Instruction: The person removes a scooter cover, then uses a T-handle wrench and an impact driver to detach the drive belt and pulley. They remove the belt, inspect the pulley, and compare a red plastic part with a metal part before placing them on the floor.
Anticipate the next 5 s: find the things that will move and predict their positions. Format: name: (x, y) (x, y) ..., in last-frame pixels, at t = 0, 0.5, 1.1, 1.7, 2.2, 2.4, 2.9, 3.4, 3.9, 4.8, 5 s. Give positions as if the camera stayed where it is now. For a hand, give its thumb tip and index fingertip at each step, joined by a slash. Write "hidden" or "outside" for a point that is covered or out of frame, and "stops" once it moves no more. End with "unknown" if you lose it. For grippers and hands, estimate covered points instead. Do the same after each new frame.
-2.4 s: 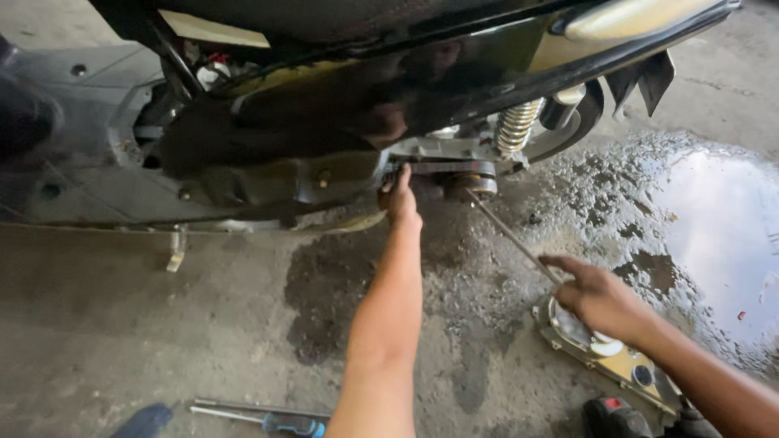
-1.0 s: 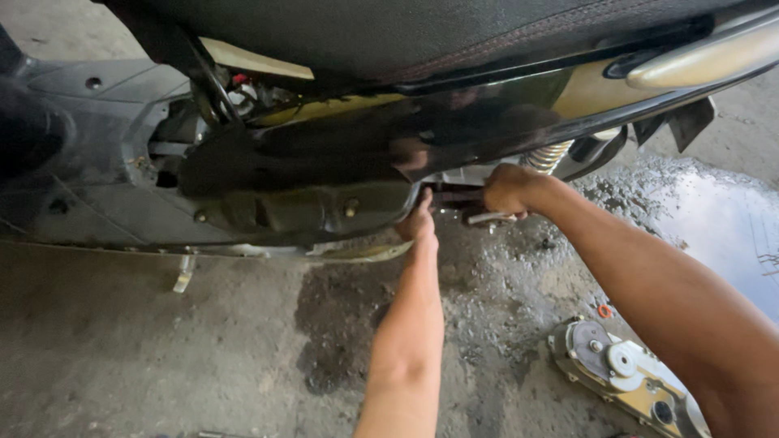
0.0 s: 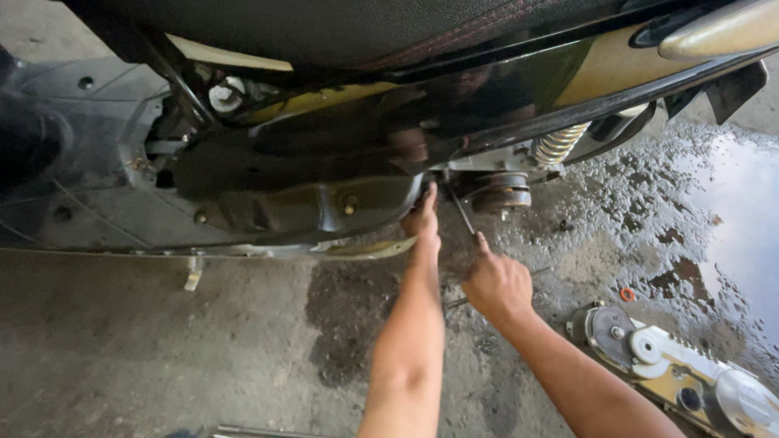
metal T-handle wrench: (469, 225) (479, 247) (495, 229) (487, 221) (499, 219) (486, 211) (497, 226) (477, 225) (474, 228) (522, 263) (601, 379)
left hand: (434, 177)/(424, 178) (440, 187)/(423, 188) (446, 184)/(437, 194) (440, 182)/(418, 180) (452, 176)/(421, 169) (453, 180)/(424, 176) (462, 187)/(451, 188) (458, 189)/(446, 190) (457, 188)/(447, 190) (463, 192)/(445, 187) (471, 193)/(454, 194)
right hand: (472, 268)/(481, 231) (474, 285)/(485, 249) (504, 271)/(508, 264) (494, 229)/(497, 222) (496, 217)/(508, 222) (495, 236)/(496, 228) (496, 261)/(498, 227) (472, 272)/(481, 241) (466, 275)/(478, 245) (556, 334)/(546, 283) outside/(619, 376)

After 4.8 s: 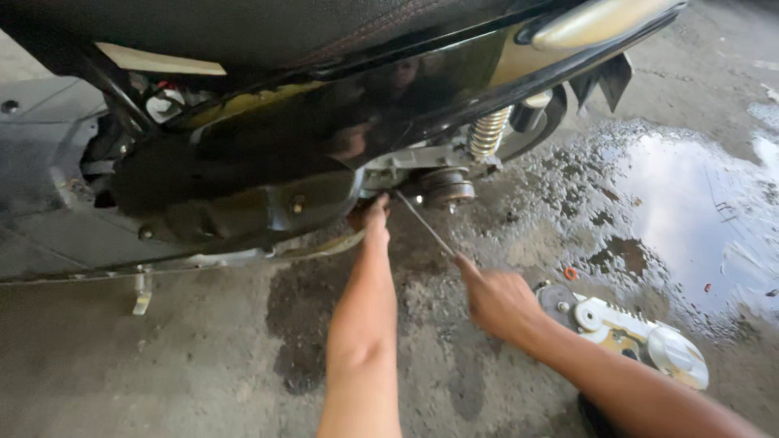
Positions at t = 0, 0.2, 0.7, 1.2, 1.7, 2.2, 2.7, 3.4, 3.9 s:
metal T-handle wrench: (436, 235) (512, 328) (456, 381) (427, 369) (470, 378) (428, 363) stops
left hand: (389, 182)/(373, 179) (395, 182)/(382, 186) (437, 240)/(412, 240) (405, 384)/(375, 352) outside outside outside outside outside
right hand: (477, 299)/(464, 254) (577, 383)/(535, 332) (554, 422)/(514, 388) (498, 397)/(478, 378) (404, 404)/(387, 381) (398, 390)/(385, 376) (427, 345)/(418, 329) (429, 351)/(415, 337) outside

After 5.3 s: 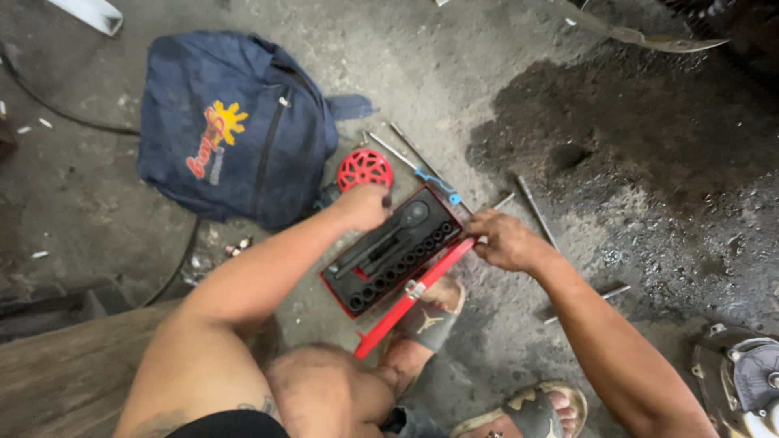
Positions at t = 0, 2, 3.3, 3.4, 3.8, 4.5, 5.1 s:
red socket set case: (397, 262) (393, 258) (385, 247) (387, 246) (395, 235) stops
black impact socket: (386, 202) (728, 181) outside (758, 189) (709, 186) (660, 322) outside
left hand: (390, 213)/(386, 205) (463, 291)/(451, 246) (387, 270)/(376, 236) (388, 268)/(378, 226) (702, 142)/(695, 162) (696, 313)/(681, 311) outside
right hand: (478, 248)/(465, 238) (719, 166)/(710, 167) outside outside/(776, 163) outside outside outside

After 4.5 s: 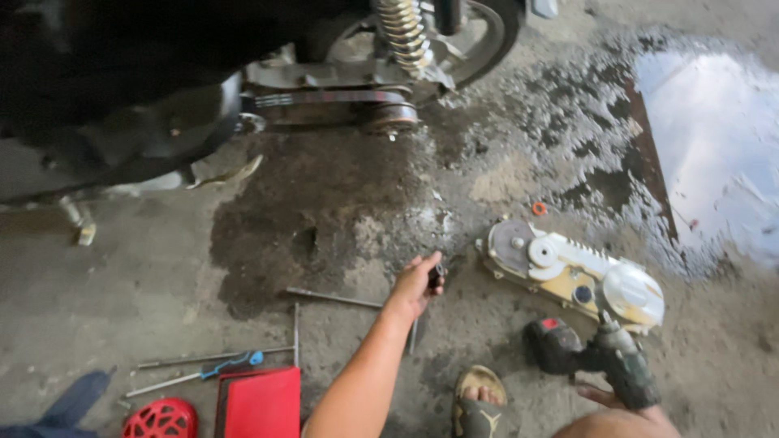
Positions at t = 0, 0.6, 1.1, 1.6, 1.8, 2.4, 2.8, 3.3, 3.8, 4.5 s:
black impact socket: (435, 275) (434, 224) (404, 236) (397, 220) (392, 224) (387, 221) (404, 193) (393, 176) (391, 140) (392, 140)
cordless impact driver: (602, 356) (510, 286) (469, 294) (442, 304) (438, 303) (422, 296) (431, 232) (432, 199) (424, 160) (420, 159)
left hand: (439, 253)/(435, 258) (431, 198)/(434, 213) (399, 212)/(406, 226) (390, 193)/(395, 200) (387, 196)/(391, 202) (381, 195)/(388, 201) (404, 172)/(406, 184) (417, 181)/(411, 187) (412, 154)/(382, 153) (410, 148)/(381, 146)
right hand: (571, 362)/(580, 321) (489, 271)/(488, 265) (457, 285)/(456, 272) (434, 280)/(430, 266) (429, 285)/(427, 273) (417, 283)/(415, 268) (433, 248)/(434, 218) (440, 214)/(429, 192) (425, 177)/(418, 154) (420, 174)/(415, 155)

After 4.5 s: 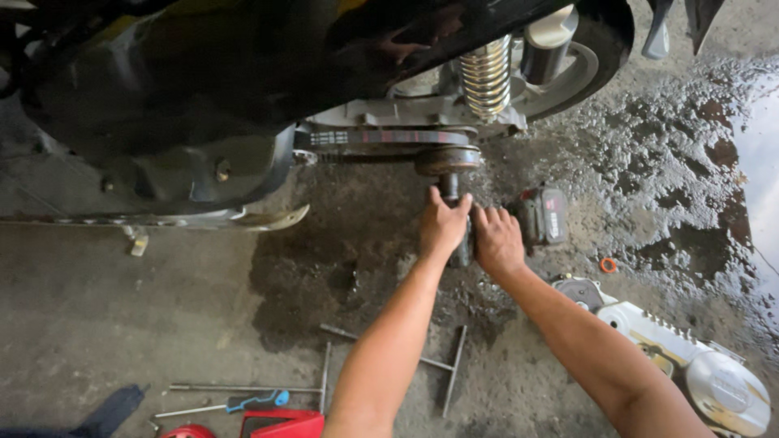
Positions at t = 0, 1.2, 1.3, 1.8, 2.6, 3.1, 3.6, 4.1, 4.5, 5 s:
black impact socket: (449, 186) (457, 226) (459, 247) (466, 304) (531, 405) outside outside outside stops
cordless impact driver: (487, 231) (508, 270) (510, 288) (521, 347) (602, 436) outside outside outside stops
round metal clutch bell: (447, 161) (447, 161) (447, 161) (447, 161) (447, 161) (447, 161) (447, 161) (447, 161) (447, 161) (443, 245)
small metal nut: hidden hidden hidden hidden (490, 375) (490, 366) (498, 393) (498, 373) stops
left hand: (469, 196)/(435, 188) (453, 191)/(463, 194) (456, 208)/(470, 212) (452, 266)/(477, 279) (509, 382)/(514, 377) (510, 381)/(517, 371) (518, 410)/(525, 397) (496, 373)/(500, 357) (454, 324)/(445, 312) (392, 339)/(379, 333)
right hand: (479, 230)/(475, 208) (507, 279)/(495, 247) (512, 302)/(499, 269) (516, 368)/(505, 331) (567, 437)/outside outside outside outside (509, 312)/(497, 291) (460, 251)/(449, 239)

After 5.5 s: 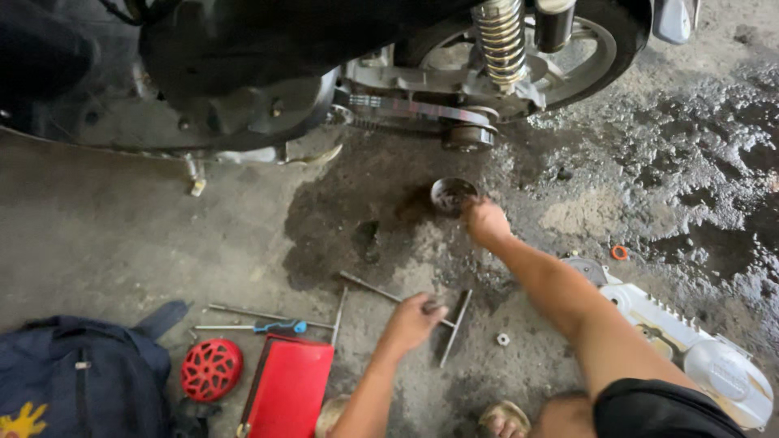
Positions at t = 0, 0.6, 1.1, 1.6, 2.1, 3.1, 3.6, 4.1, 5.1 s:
round metal clutch bell: (453, 197) (539, 314) (552, 374) (562, 350) hidden hidden hidden hidden hidden
metal clutch pulley assembly: (470, 129) (470, 129) (470, 129) (470, 129) (472, 128) (469, 148) (467, 162) (455, 183) (444, 182)
black toothed drive belt: (414, 109) (414, 109) (414, 109) (414, 109) (414, 109) (415, 126) (412, 131) (402, 137) (396, 136)
left hand: (443, 310)/(435, 306) (443, 271)/(438, 269) (447, 262)/(445, 261) (462, 159)/(445, 151) (470, 123)/(451, 118) (465, 137)/(453, 136) (462, 151)/(447, 148) (455, 165)/(427, 157) (438, 203)/(435, 152)
right hand: (455, 210)/(458, 203) (529, 311)/(538, 298) (555, 367)/(547, 346) (518, 128)/(515, 119) (518, 106)/(488, 100) (506, 130)/(487, 125) (503, 148)/(477, 139) (488, 167)/(461, 162) (464, 154)/(435, 161)

